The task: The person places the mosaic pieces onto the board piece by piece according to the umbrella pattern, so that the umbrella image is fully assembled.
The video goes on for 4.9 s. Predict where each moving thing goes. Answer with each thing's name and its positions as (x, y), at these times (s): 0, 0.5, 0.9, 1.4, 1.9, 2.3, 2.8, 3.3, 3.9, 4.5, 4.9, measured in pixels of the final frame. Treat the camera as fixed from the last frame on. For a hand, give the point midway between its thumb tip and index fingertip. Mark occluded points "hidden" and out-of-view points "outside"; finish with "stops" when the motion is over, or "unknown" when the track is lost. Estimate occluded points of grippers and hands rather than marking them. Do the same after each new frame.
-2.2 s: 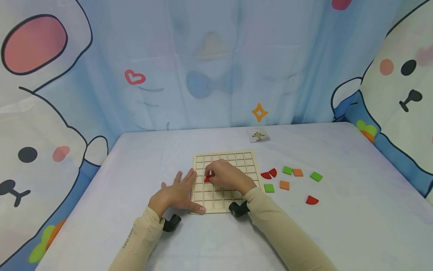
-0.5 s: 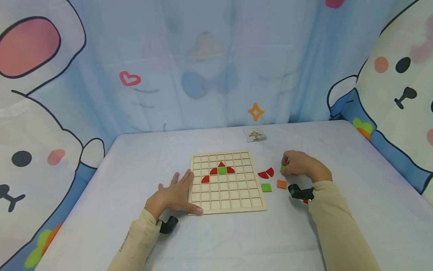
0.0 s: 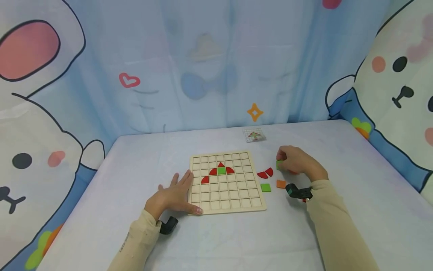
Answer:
green square tile: (279, 164) (266, 156) (254, 154) (235, 161) (218, 172) (215, 177) stops
right hand: (288, 163) (274, 154) (265, 152) (247, 158) (232, 169) (227, 174) (226, 174) (225, 173) (237, 163) (283, 150) (302, 162)

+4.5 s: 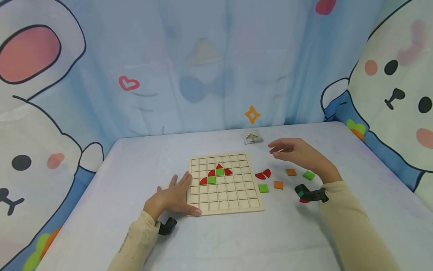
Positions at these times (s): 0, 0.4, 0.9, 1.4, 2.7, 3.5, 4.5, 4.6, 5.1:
orange square tile: (291, 172) (291, 172) (292, 174) (286, 164) (226, 173) (221, 177) stops
right hand: (280, 151) (299, 162) (300, 174) (294, 162) (239, 171) (234, 173) (233, 177) (233, 176) (249, 165)

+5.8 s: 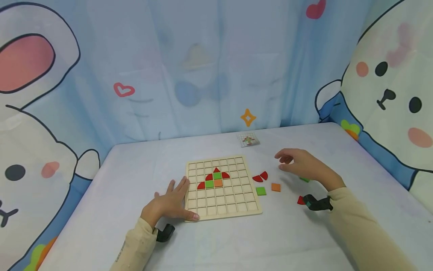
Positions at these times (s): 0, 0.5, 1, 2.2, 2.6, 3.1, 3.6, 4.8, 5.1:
green square tile: (305, 179) (306, 175) (291, 171) (232, 174) (229, 180) stops
right hand: (286, 163) (315, 176) (298, 167) (244, 171) (241, 175) (239, 177) (239, 178) (273, 170) (276, 174)

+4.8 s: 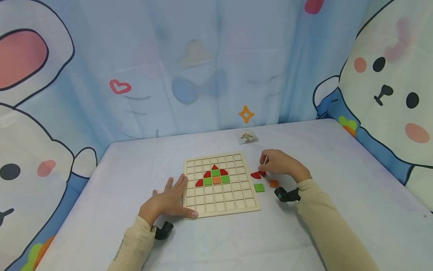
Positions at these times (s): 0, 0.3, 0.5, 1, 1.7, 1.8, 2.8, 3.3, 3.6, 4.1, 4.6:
red quarter-circle tile: (262, 173) (263, 173) (263, 170) (261, 164) (240, 170) (238, 170) (233, 177) stops
right hand: (271, 167) (274, 171) (275, 171) (273, 164) (253, 167) (251, 169) (246, 175) (246, 175) (249, 171) (261, 177) (268, 187)

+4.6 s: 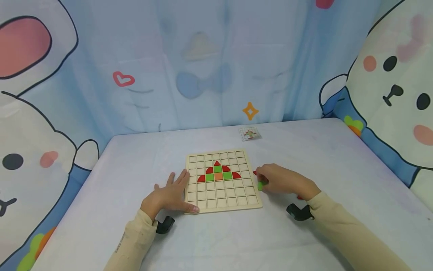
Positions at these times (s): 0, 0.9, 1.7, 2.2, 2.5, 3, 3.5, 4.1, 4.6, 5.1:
green square tile: (261, 185) (240, 181) (221, 178) (219, 183) stops
right hand: (270, 185) (251, 177) (235, 174) (233, 179) (232, 179) (232, 180) (239, 174) (262, 168) (280, 176) (284, 182)

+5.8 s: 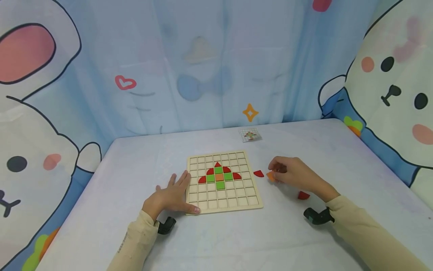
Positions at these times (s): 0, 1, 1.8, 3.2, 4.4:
orange square tile: (271, 176) (236, 188) (223, 193) stops
right hand: (281, 173) (248, 184) (236, 186) (240, 189) (311, 193)

